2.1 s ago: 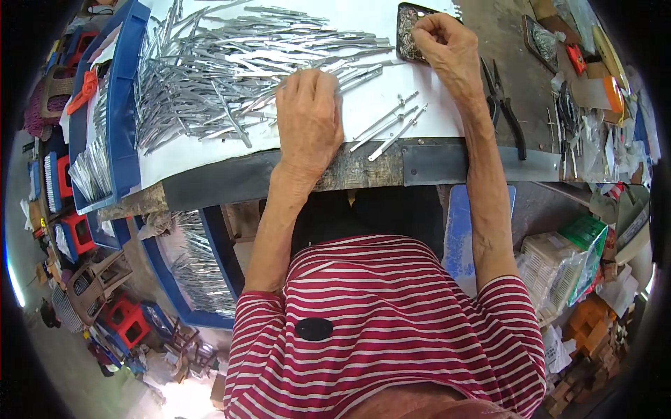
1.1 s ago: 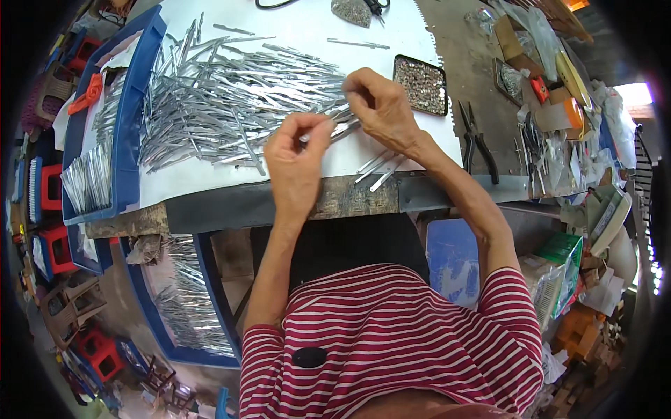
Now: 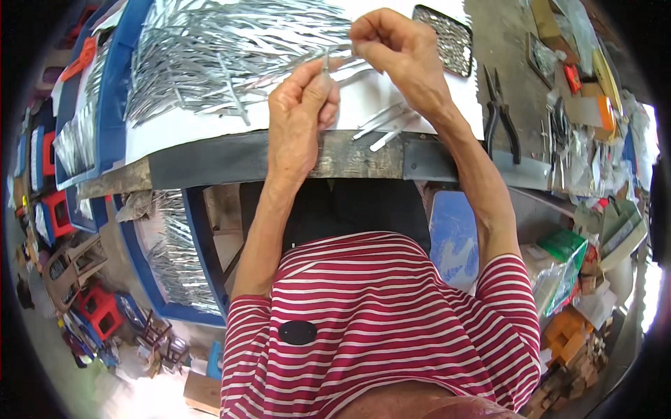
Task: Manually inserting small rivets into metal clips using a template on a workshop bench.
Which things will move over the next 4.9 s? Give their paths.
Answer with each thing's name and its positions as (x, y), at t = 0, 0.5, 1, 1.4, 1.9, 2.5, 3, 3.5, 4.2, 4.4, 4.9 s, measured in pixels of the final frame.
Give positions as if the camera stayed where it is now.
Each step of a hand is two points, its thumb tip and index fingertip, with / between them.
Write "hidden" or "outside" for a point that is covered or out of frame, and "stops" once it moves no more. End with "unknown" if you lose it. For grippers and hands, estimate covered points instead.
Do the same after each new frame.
flat silver metal clip strip: (326, 73) (332, 75) (305, 82) (308, 83) (356, 82) (330, 73) (330, 71) (333, 72) (337, 66) (359, 56) (358, 59)
left hand: (331, 76)/(342, 62) (332, 75)/(336, 71) (289, 64)/(281, 64) (318, 77)/(307, 80) (355, 95)/(354, 89) (337, 83)/(334, 77) (332, 80)/(332, 76) (333, 81)/(336, 77) (334, 70)/(339, 71) (358, 61)/(358, 64) (360, 65)/(359, 67)
right hand: (361, 45)/(355, 37) (346, 64)/(344, 57) (355, 52)/(352, 44) (364, 42)/(360, 36) (363, 40)/(361, 34) (347, 67)/(343, 61) (350, 68)/(345, 61) (347, 69)/(347, 61) (377, 37)/(369, 30) (430, 12)/(428, 10) (448, 32)/(444, 29)

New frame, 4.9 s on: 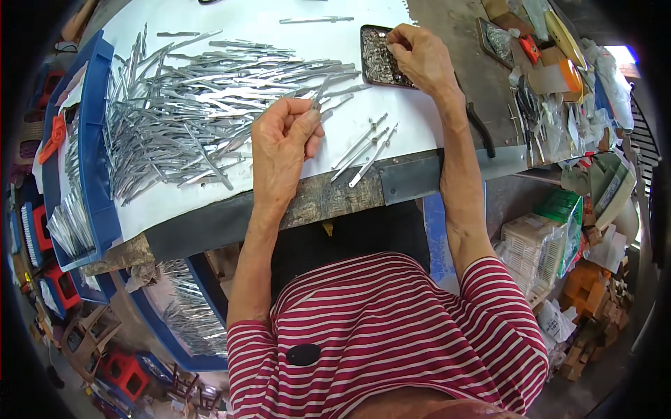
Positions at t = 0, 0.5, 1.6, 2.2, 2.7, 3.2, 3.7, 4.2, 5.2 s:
flat silver metal clip strip: (317, 102) (316, 104) (316, 104) (305, 97) (300, 95) (298, 96) (308, 85) (314, 76) (312, 71)
left hand: (319, 109)/(319, 110) (315, 113)/(317, 104) (315, 113)/(317, 106) (306, 109)/(305, 101) (298, 104)/(297, 97) (297, 103)/(299, 98) (309, 90)/(308, 80) (307, 86)/(310, 78) (308, 79)/(311, 72)
right hand: (398, 45)/(393, 42) (389, 47)/(387, 44) (387, 46)/(390, 42) (349, 58)/(350, 54) (314, 95)/(312, 83) (312, 97)/(310, 84) (319, 83)/(317, 69) (328, 75)/(331, 59) (326, 59)/(324, 57)

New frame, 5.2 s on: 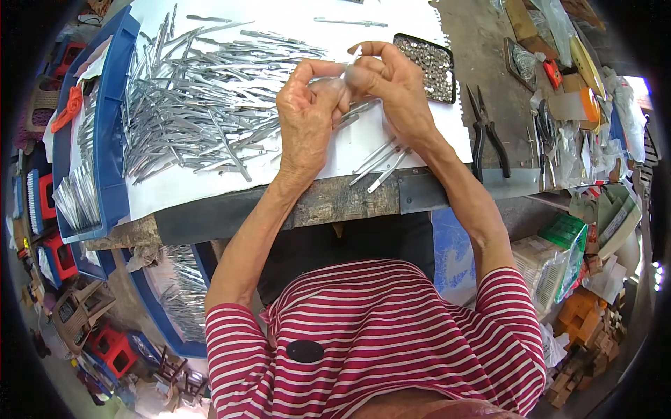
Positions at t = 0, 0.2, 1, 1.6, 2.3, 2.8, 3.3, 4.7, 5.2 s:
left hand: (340, 80)/(344, 74) (343, 80)/(345, 73) (345, 82)/(347, 77) (354, 83)/(355, 76) stops
right hand: (361, 63)/(357, 61) (359, 63)/(354, 59) (352, 74)/(363, 49) (363, 64)/(362, 50) (363, 68)/(364, 51) (360, 73)/(360, 54) (362, 72)/(361, 56) (361, 71)/(357, 58) (359, 76)/(357, 58)

